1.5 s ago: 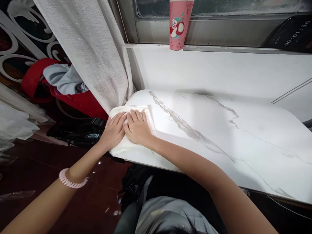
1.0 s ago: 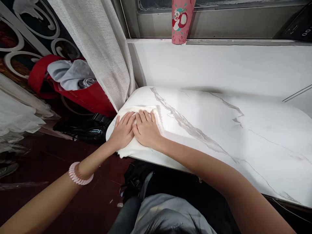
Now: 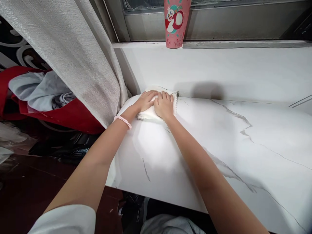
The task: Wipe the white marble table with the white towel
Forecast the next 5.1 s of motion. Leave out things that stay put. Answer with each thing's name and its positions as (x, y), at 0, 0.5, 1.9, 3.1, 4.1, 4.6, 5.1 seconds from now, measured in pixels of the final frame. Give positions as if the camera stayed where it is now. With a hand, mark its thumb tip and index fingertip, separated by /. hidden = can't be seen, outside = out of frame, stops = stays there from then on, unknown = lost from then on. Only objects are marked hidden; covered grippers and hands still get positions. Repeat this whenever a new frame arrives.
white towel: (157, 104) (152, 123) (192, 107) (214, 182) (222, 129) (227, 113) (232, 115)
left hand: (157, 100)/(160, 95) (149, 120)/(152, 111) (193, 100)/(193, 95) (215, 176)/(211, 155) (228, 126)/(226, 116) (234, 107)/(233, 101) (238, 110)/(236, 103)
right hand: (157, 98)/(158, 92) (150, 120)/(151, 110) (194, 100)/(191, 95) (219, 178)/(211, 154) (230, 123)/(222, 115) (236, 105)/(228, 99) (240, 109)/(232, 102)

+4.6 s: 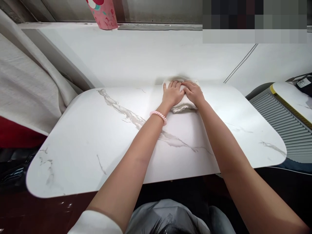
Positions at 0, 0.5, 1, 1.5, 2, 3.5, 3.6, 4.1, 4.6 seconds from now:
white towel: (180, 96) (184, 96) (195, 115) (208, 134) (213, 120) (216, 103) (219, 108) (234, 131) (248, 132)
left hand: (183, 89)/(183, 84) (186, 91)/(185, 85) (198, 111)/(196, 102) (213, 130)/(211, 118) (218, 115)/(214, 105) (222, 98)/(219, 91) (226, 103)/(222, 96) (242, 127)/(240, 116) (258, 128)/(253, 118)
right hand: (185, 87)/(180, 83) (188, 90)/(183, 85) (200, 109)/(193, 102) (215, 126)/(206, 119) (219, 113)/(212, 107) (223, 97)/(217, 92) (226, 102)/(220, 97) (244, 125)/(235, 115) (258, 125)/(247, 117)

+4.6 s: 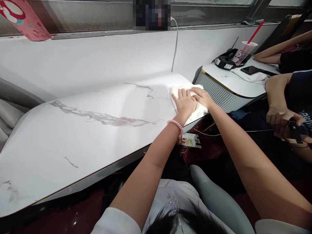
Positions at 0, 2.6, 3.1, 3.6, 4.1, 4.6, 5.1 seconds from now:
white towel: (189, 102) (176, 81) (175, 83) (174, 86) (170, 104) (163, 121) (136, 98)
left hand: (191, 96)/(189, 91) (173, 76)/(171, 74) (172, 77)/(170, 75) (172, 81)/(168, 77) (172, 99)/(167, 92) (163, 117)/(159, 106) (133, 94)/(133, 88)

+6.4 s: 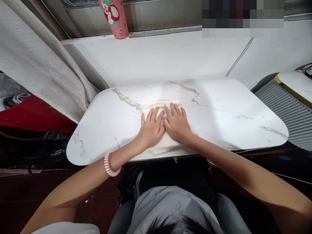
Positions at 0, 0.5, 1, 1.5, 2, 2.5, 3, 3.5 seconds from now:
white towel: (165, 127) (148, 131) (141, 103) (139, 91) (133, 101) (108, 136) (104, 121) (114, 95)
left hand: (164, 123)/(164, 112) (147, 129)/(147, 116) (140, 101)/(143, 93) (138, 88)/(141, 82) (130, 98)/(132, 91) (105, 135)/(107, 122) (104, 119)/(108, 109) (113, 92)/(116, 86)
right hand: (165, 117)/(165, 106) (147, 123)/(147, 111) (141, 97)/(143, 90) (140, 84)/(141, 82) (132, 94)/(133, 87) (107, 129)/(104, 119) (105, 115)/(105, 105) (114, 89)/(114, 86)

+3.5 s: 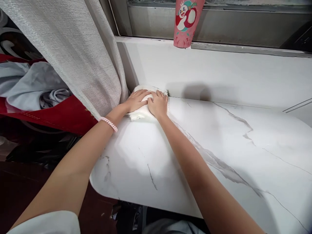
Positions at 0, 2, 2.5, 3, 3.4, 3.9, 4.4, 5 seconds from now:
white towel: (148, 104) (132, 156) (131, 156) (133, 156) (153, 159) (186, 112) (193, 144) (216, 163)
left hand: (149, 101)/(151, 93) (127, 153)/(130, 135) (128, 152)/(130, 135) (130, 154)/(132, 137) (151, 154)/(152, 135) (185, 108)/(187, 99) (194, 140)/(192, 126) (219, 160)/(216, 141)

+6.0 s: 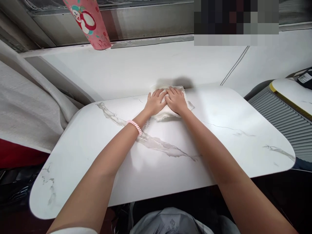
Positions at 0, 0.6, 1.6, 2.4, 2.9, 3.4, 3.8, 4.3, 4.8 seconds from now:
white towel: (169, 103) (174, 122) (195, 135) (193, 99) (193, 100) (200, 110) (230, 147) (235, 130) (224, 102)
left hand: (167, 99)/(168, 92) (174, 120)/(174, 109) (199, 131)/(197, 118) (195, 93)/(194, 88) (195, 92)/(193, 87) (206, 106)/(202, 98) (239, 142)/(229, 124) (240, 128)/(233, 113) (231, 97)/(225, 89)
right hand: (167, 96)/(166, 90) (173, 117)/(173, 106) (195, 126)/(194, 114) (193, 91)/(191, 86) (194, 90)/(190, 85) (203, 102)/(198, 96) (233, 136)/(225, 121) (238, 120)/(227, 111) (228, 93)/(220, 88)

